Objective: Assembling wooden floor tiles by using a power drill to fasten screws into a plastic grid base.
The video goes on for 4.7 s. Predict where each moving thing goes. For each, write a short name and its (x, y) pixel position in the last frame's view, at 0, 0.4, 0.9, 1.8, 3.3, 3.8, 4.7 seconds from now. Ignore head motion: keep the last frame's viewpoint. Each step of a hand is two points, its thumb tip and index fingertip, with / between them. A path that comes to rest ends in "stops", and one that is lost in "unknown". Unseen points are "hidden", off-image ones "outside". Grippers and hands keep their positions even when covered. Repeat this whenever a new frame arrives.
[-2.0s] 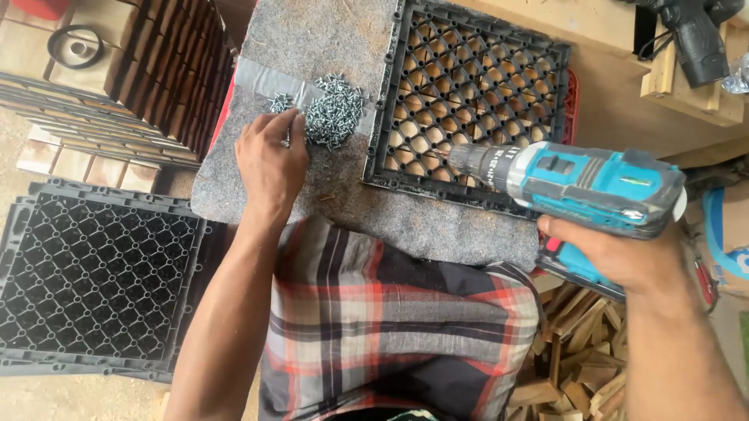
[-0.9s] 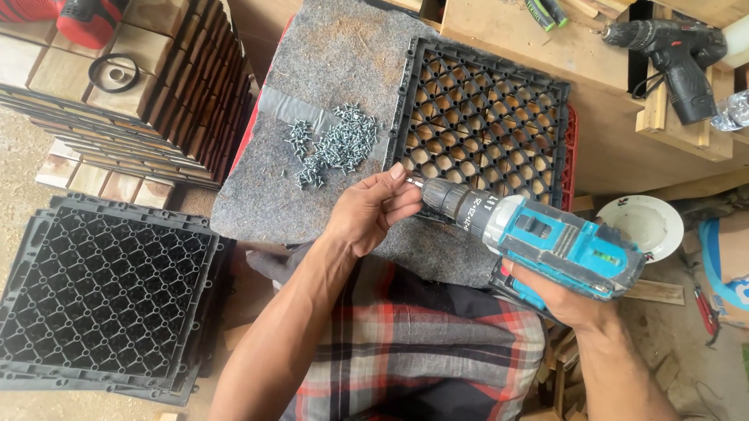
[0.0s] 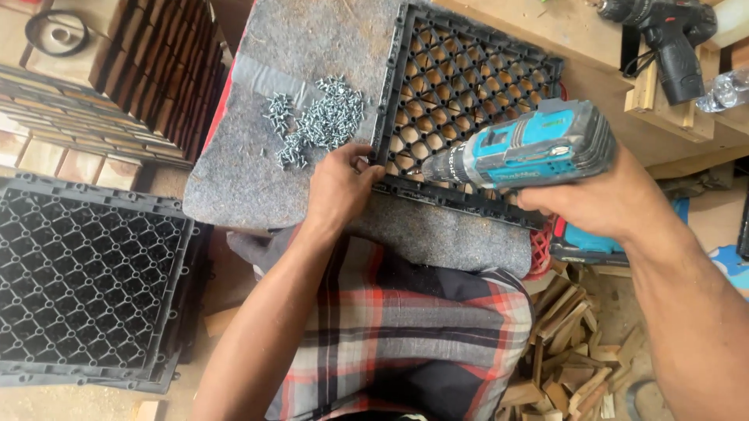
teal cordless drill: (532, 150) (500, 137) (476, 149) (729, 273) (548, 239) (490, 226) (479, 208)
black plastic grid over wooden slats: (468, 108) (468, 108) (468, 108) (469, 133) (430, 156) (423, 163) (441, 165)
left hand: (384, 170)/(372, 150) (382, 169)/(371, 150) (384, 169)/(374, 153) (452, 228)/(473, 179) (533, 93)/(525, 87) (528, 96)/(514, 90) (491, 69)/(470, 65)
right hand: (518, 202)/(514, 169) (495, 183)/(490, 171) (485, 192)/(480, 159) (696, 287)/(743, 252) (580, 237)/(622, 206) (527, 197)/(502, 180) (532, 84)/(534, 76)

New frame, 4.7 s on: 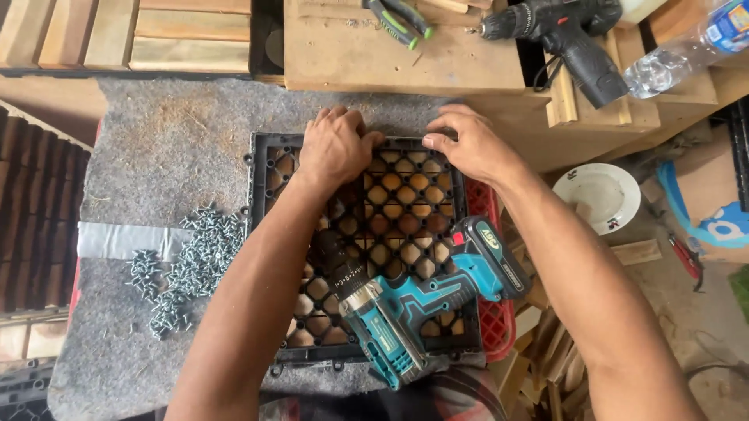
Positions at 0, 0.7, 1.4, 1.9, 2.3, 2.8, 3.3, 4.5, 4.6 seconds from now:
teal cordless drill: (404, 310) (404, 310) (404, 310) (404, 310) (404, 310) (400, 305) (464, 257) (403, 72) (395, 74)
small silver screw: hidden hidden hidden hidden hidden hidden (286, 199) (279, 146) (279, 153)
left hand: (380, 136)/(359, 135) (300, 135)/(279, 134) (291, 137)/(278, 131) (294, 135)/(278, 128) (244, 134)/(229, 111) (188, 248)/(180, 244) (257, 174)/(274, 177) (337, 189)/(277, 125) (337, 189)/(274, 123)
right hand: (429, 141)/(430, 129) (426, 140)/(427, 140) (452, 150)/(449, 133) (450, 143)/(456, 131) (448, 191)/(421, 140) (437, 320)/(359, 274) (419, 320)/(407, 237) (401, 143)/(402, 140) (400, 143)/(404, 144)

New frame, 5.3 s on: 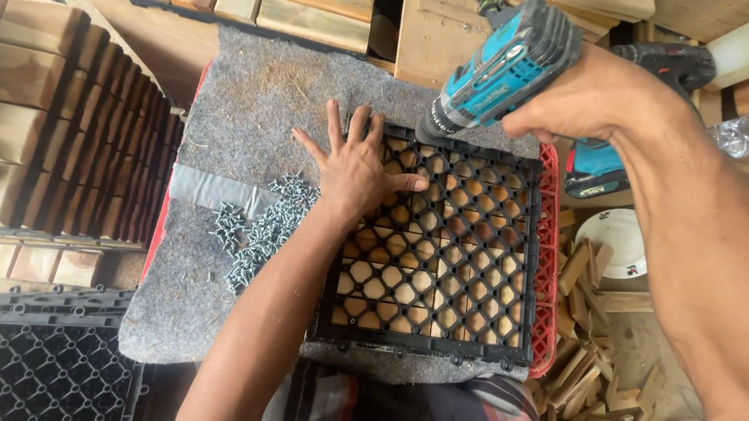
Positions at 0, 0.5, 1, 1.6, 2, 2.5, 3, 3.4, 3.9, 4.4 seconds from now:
teal cordless drill: (513, 72) (496, 88) (632, 168) (620, 243) (609, 268) (582, 115) (538, 83) (519, 88) (619, 161) (696, 264)
small silver screw: hidden hidden hidden (432, 174) (450, 214) (462, 155) hidden hidden hidden hidden
left hand: (430, 183)/(379, 108) (416, 167)/(375, 101) (280, 200)/(285, 191) (417, 177)/(432, 173) (429, 193)/(437, 212) (472, 191)/(420, 116) (474, 192)/(420, 119) (473, 190)/(422, 119) (295, 222)/(284, 205) (457, 184)/(453, 175)
right hand: (511, 131)/(507, 123) (503, 150)/(496, 114) (587, 212)/(606, 210) (565, 273)/(585, 254) (609, 304)/(598, 238) (579, 177)/(579, 182) (550, 146)/(556, 143) (533, 134)/(538, 113) (588, 216)/(601, 162) (644, 292)/(679, 277)

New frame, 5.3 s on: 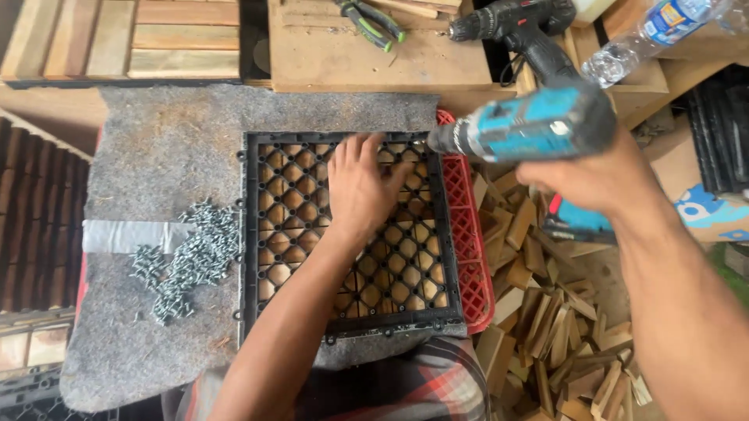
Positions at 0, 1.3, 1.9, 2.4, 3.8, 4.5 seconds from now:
teal cordless drill: (538, 126) (464, 78) (535, 118) (523, 211) (434, 88) (436, 76)
left hand: (409, 166)/(380, 135) (436, 178)/(373, 126) (205, 265)/(202, 258) (245, 204)/(231, 183) (379, 182)/(318, 137) (367, 157)/(329, 140)
right hand: (524, 177)/(524, 162) (483, 123)/(486, 119) (506, 171)/(513, 141) (482, 247)/(490, 226) (442, 144)/(442, 144) (442, 131)/(435, 126)

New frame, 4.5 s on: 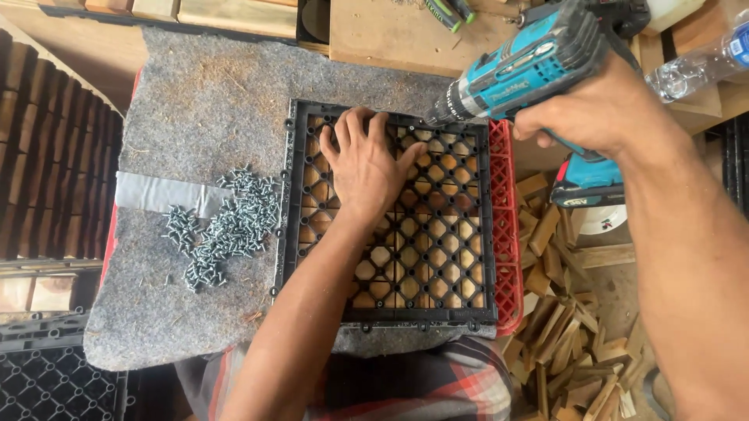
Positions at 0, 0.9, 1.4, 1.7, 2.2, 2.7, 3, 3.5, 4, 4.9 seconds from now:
teal cordless drill: (532, 68) (486, 58) (462, 80) (504, 100) (637, 207) (598, 228) (542, 254) (457, 65) (482, 60) (445, 38)
small silver screw: hidden hidden hidden hidden hidden (416, 155) (399, 175) (351, 123) (376, 127) (345, 119)
left hand: (422, 144)/(383, 120) (437, 147)/(376, 118) (319, 166)/(295, 137) (243, 235)/(229, 217) (381, 158)/(387, 170) (400, 148)/(419, 157) (393, 161)/(401, 184) (368, 173)/(311, 125) stops
right hand: (525, 129)/(519, 122) (510, 106)/(533, 107) (478, 122)/(483, 104) (505, 160)/(502, 123) (562, 240)/(612, 239) (534, 243)/(551, 226) (517, 250)/(518, 202) (457, 128)/(458, 129) (489, 121)/(492, 129) (455, 104)/(458, 101)

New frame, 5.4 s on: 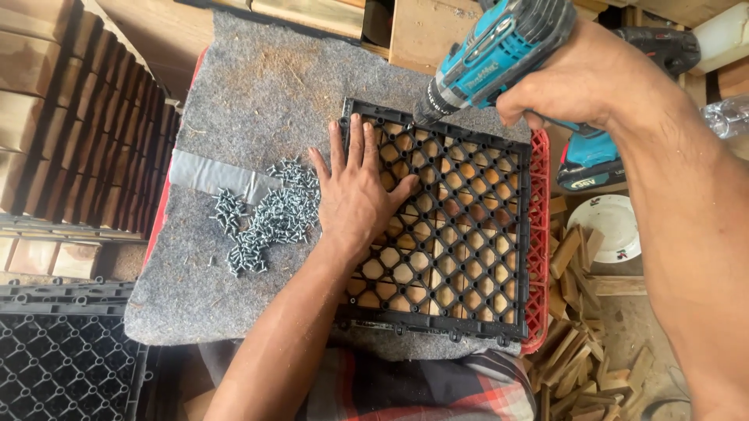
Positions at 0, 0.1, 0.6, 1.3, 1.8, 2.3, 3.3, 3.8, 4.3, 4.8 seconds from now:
teal cordless drill: (506, 56) (502, 52) (464, 46) (433, 42) (504, 66) (507, 209) (475, 233) (448, 154) (418, 123) (466, 213)
small silver screw: (410, 126) (409, 125) (376, 118) hidden hidden hidden hidden hidden hidden hidden
small silver screw: hidden hidden hidden hidden hidden hidden (333, 213) (341, 199) hidden hidden
left hand: (417, 177)/(366, 124) (416, 176)/(366, 125) (417, 176)/(365, 123) (414, 176)/(364, 125) (291, 206)/(280, 198) (276, 180)/(272, 173) (315, 179)/(336, 206) (342, 209)/(331, 203) (297, 218)/(278, 196) (287, 206)/(280, 200)
right hand: (511, 114)/(519, 115) (508, 114)/(523, 114) (481, 102)/(485, 101) (447, 99)/(455, 72) (503, 134)/(521, 135) (468, 255)/(472, 219) (460, 264)/(445, 198) (447, 212)/(435, 170) (430, 186)/(425, 167) (421, 250)/(442, 212)

